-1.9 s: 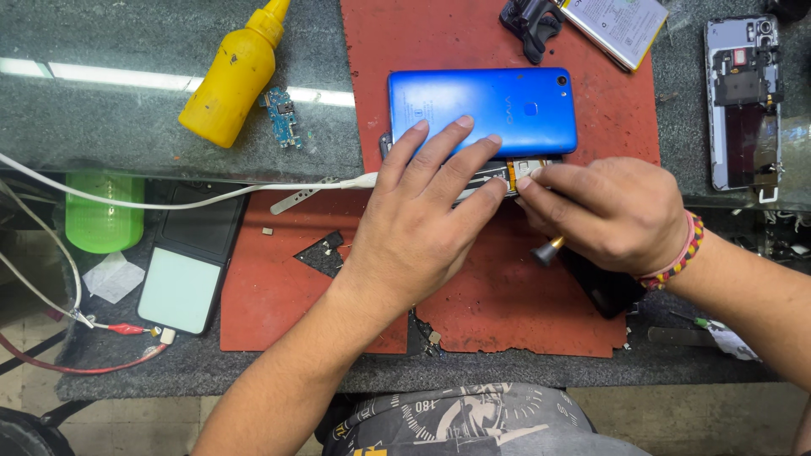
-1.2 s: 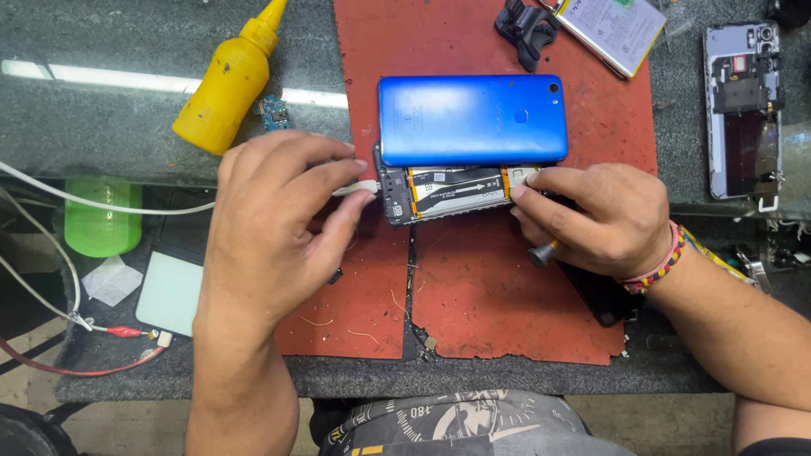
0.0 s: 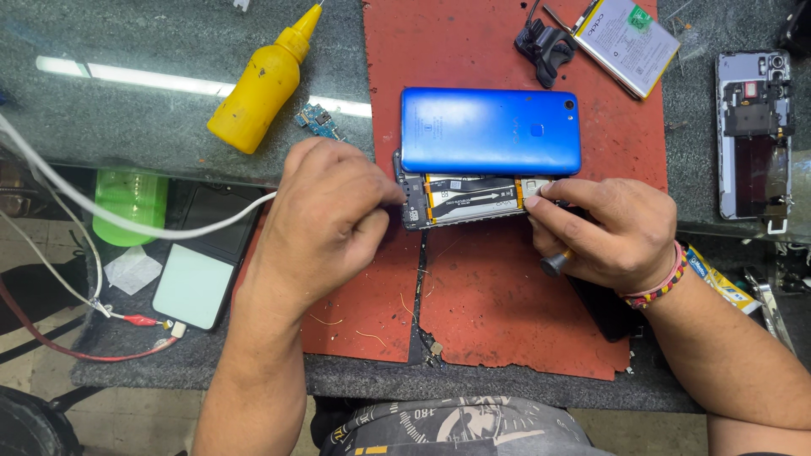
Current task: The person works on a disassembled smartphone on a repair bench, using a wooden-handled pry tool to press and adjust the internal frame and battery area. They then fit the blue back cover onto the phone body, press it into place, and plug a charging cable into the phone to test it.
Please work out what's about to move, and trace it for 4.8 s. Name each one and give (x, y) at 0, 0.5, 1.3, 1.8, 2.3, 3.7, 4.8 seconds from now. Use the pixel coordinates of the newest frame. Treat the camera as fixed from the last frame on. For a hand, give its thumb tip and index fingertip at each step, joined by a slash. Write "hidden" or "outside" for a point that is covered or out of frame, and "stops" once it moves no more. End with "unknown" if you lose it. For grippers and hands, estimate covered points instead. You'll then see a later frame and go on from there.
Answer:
blue phone back cover: (490, 130) (485, 133) (494, 157) (479, 182) (478, 184) (506, 280) (538, 333)
smartphone body with black screen: (479, 198) (477, 203) (476, 216) hidden hidden (518, 273) (552, 318)
wooden-handled pry tool with black cap: (561, 258) (621, 175) (594, 154) (578, 184) (614, 192) (613, 301) (651, 357)
left hand: (383, 209)/(395, 196) (383, 197)/(392, 166) (385, 201)/(391, 168) (352, 178)/(348, 190) (412, 209)/(381, 154) (477, 301)/(480, 249) (533, 343)/(543, 303)
right hand: (540, 209)/(530, 206) (574, 171)/(585, 113) (558, 205)/(561, 122) (543, 231)/(542, 161) (557, 198)/(574, 147) (569, 302)/(560, 270) (569, 341)/(574, 306)

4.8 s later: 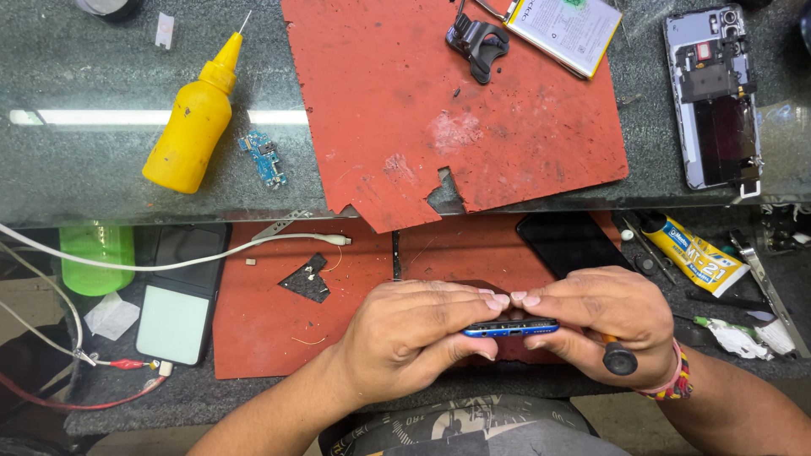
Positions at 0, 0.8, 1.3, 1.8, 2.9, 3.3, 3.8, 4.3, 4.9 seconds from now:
blue phone back cover: (509, 332) (491, 312) (488, 307) (479, 291) (457, 282) (463, 283) (483, 285) (514, 295) (515, 302)
smartphone body with black screen: (509, 322) (491, 306) (491, 298) (479, 284) (457, 274) (463, 274) (483, 276) (496, 275) (487, 274)
wooden-handled pry tool with black cap: (613, 350) (560, 315) (542, 326) (538, 308) (502, 294) (527, 300) (568, 305) (562, 328) (576, 326)
left hand: (489, 352)/(493, 310) (460, 325)/(475, 295) (485, 323)/(488, 295) (462, 296)/(459, 287) (442, 283)/(440, 272) (441, 289)/(439, 275) (445, 288)/(442, 275) (496, 305)/(501, 285) (505, 311)/(502, 292)
right hand: (534, 340)/(533, 306) (519, 322)/(506, 287) (503, 313)/(504, 287) (500, 302)/(497, 282) (468, 291)/(476, 279) (488, 302)/(491, 279) (524, 293)/(526, 282) (517, 302)/(522, 285) (528, 310)/(525, 289)

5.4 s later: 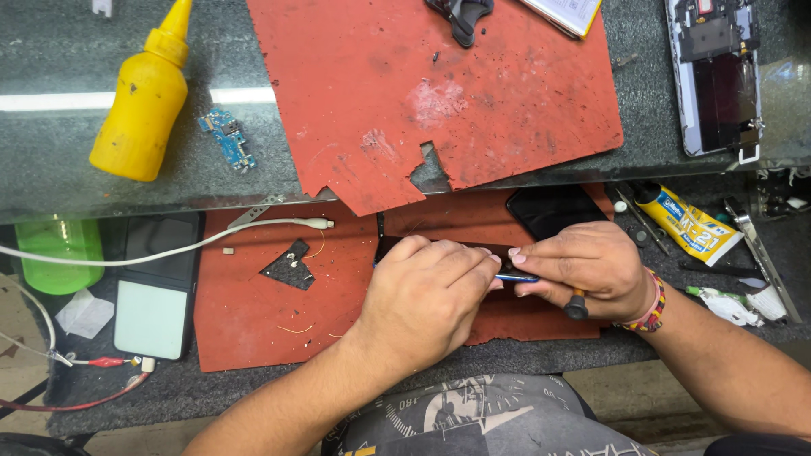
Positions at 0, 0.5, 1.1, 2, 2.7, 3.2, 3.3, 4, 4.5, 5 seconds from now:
blue phone back cover: (504, 277) (509, 289) (539, 333) (554, 264) (491, 281) (489, 284) (490, 275) (497, 275) (511, 277) (513, 274)
smartphone body with black screen: (475, 250) (452, 256) (527, 302) (544, 246) (502, 272) (500, 273) (498, 267) (494, 262) (506, 261) (512, 258)
wooden-handled pry tool with black cap: (577, 301) (571, 317) (654, 319) (647, 238) (572, 314) (564, 317) (563, 308) (558, 298) (594, 284) (588, 290)
left hand: (492, 286)/(492, 264) (494, 295)/(504, 266) (497, 342)/(509, 318) (492, 310)/(502, 259) (492, 294)/(496, 268) (491, 294)/(486, 279) (484, 287)/(480, 272) (485, 282)/(479, 272) stops
right hand: (523, 293)/(521, 263) (517, 304)/(514, 271) (570, 329)/(566, 298) (584, 253)/(571, 229) (516, 289)/(522, 272) (512, 294)/(516, 275) (512, 292)/(516, 270) (514, 286)/(512, 267) (545, 296)/(541, 265) (540, 290)/(541, 266)

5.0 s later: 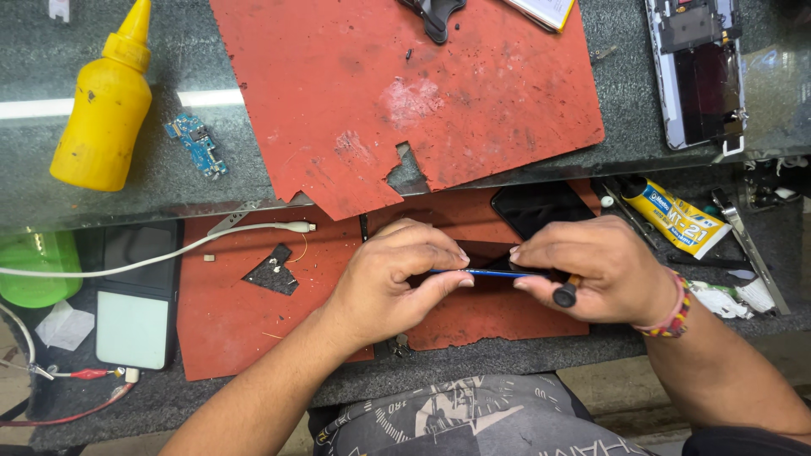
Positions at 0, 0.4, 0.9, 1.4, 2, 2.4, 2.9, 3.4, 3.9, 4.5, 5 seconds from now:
blue phone back cover: (492, 274) (472, 278) (451, 285) (481, 303) (493, 310) (484, 289) (490, 277) (493, 271) (480, 296) (470, 365) (471, 359)
smartphone body with black screen: (490, 257) (476, 262) (466, 266) (484, 273) (491, 280) (463, 257) (469, 244) (473, 245) (487, 268) (479, 289) (475, 289)
wooden-handled pry tool with black cap: (569, 289) (554, 325) (511, 331) (563, 332) (596, 349) (535, 296) (535, 292) (537, 286) (600, 338) (563, 340) (557, 338)
left hand: (465, 282)/(460, 272) (447, 287)/(455, 261) (444, 291)/(451, 270) (444, 303)/(454, 289) (443, 299)/(457, 283) (461, 299)/(465, 271) (480, 284)/(478, 263) (483, 279)/(479, 258) (421, 290)/(446, 263) (449, 347)/(470, 333) (468, 354)/(472, 327)
right hand: (521, 289)/(521, 265) (501, 297)/(506, 279) (477, 305)/(476, 288) (524, 297)/(510, 276) (516, 323)/(525, 293) (492, 298)/(482, 270) (506, 281)/(490, 258) (504, 279)/(496, 255) (527, 300)/(535, 280) (512, 288)/(511, 285) (515, 289)/(513, 282)

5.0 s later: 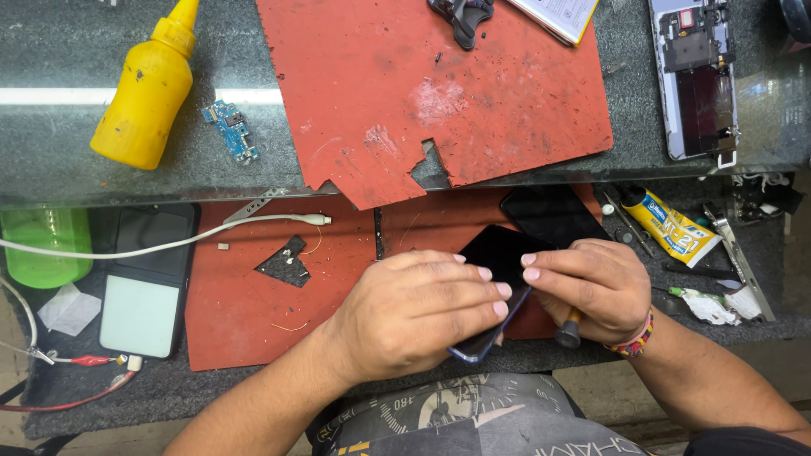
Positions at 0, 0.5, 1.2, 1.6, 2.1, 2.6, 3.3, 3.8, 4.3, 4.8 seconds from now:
blue phone back cover: (492, 342) (490, 264) (493, 260) (491, 250) (493, 246) (490, 263) hidden hidden (403, 204) (332, 180)
smartphone body with black screen: (497, 276) (496, 234) (497, 232) (493, 224) (495, 224) (492, 242) (450, 185) (448, 181) (396, 174) (329, 151)
white charging cable: (161, 247) (161, 247) (161, 247) (161, 247) (161, 247) (161, 247) (161, 247) (161, 247) (133, 249) (155, 252)
wooden-handled pry tool with black cap: (572, 327) (556, 296) (557, 293) (565, 285) (559, 285) (584, 309) (522, 265) (515, 289) (411, 298) (411, 298)
left hand: (494, 333)/(499, 307) (460, 289)/(478, 249) (463, 285)/(472, 239) (455, 272)/(462, 239) (458, 262)/(463, 237) (443, 281)/(447, 255) (394, 243)/(407, 196) (411, 244)/(383, 170) (334, 191)/(307, 161) (216, 176)/(218, 157)
right hand: (530, 281)/(531, 272) (525, 255)/(525, 246) (524, 253)/(529, 244) (530, 245)/(536, 235) (532, 244)/(536, 231) (543, 258)/(549, 241) (505, 217)/(487, 206) (470, 252)/(478, 227) (345, 261)/(346, 231) (407, 314)/(403, 301)

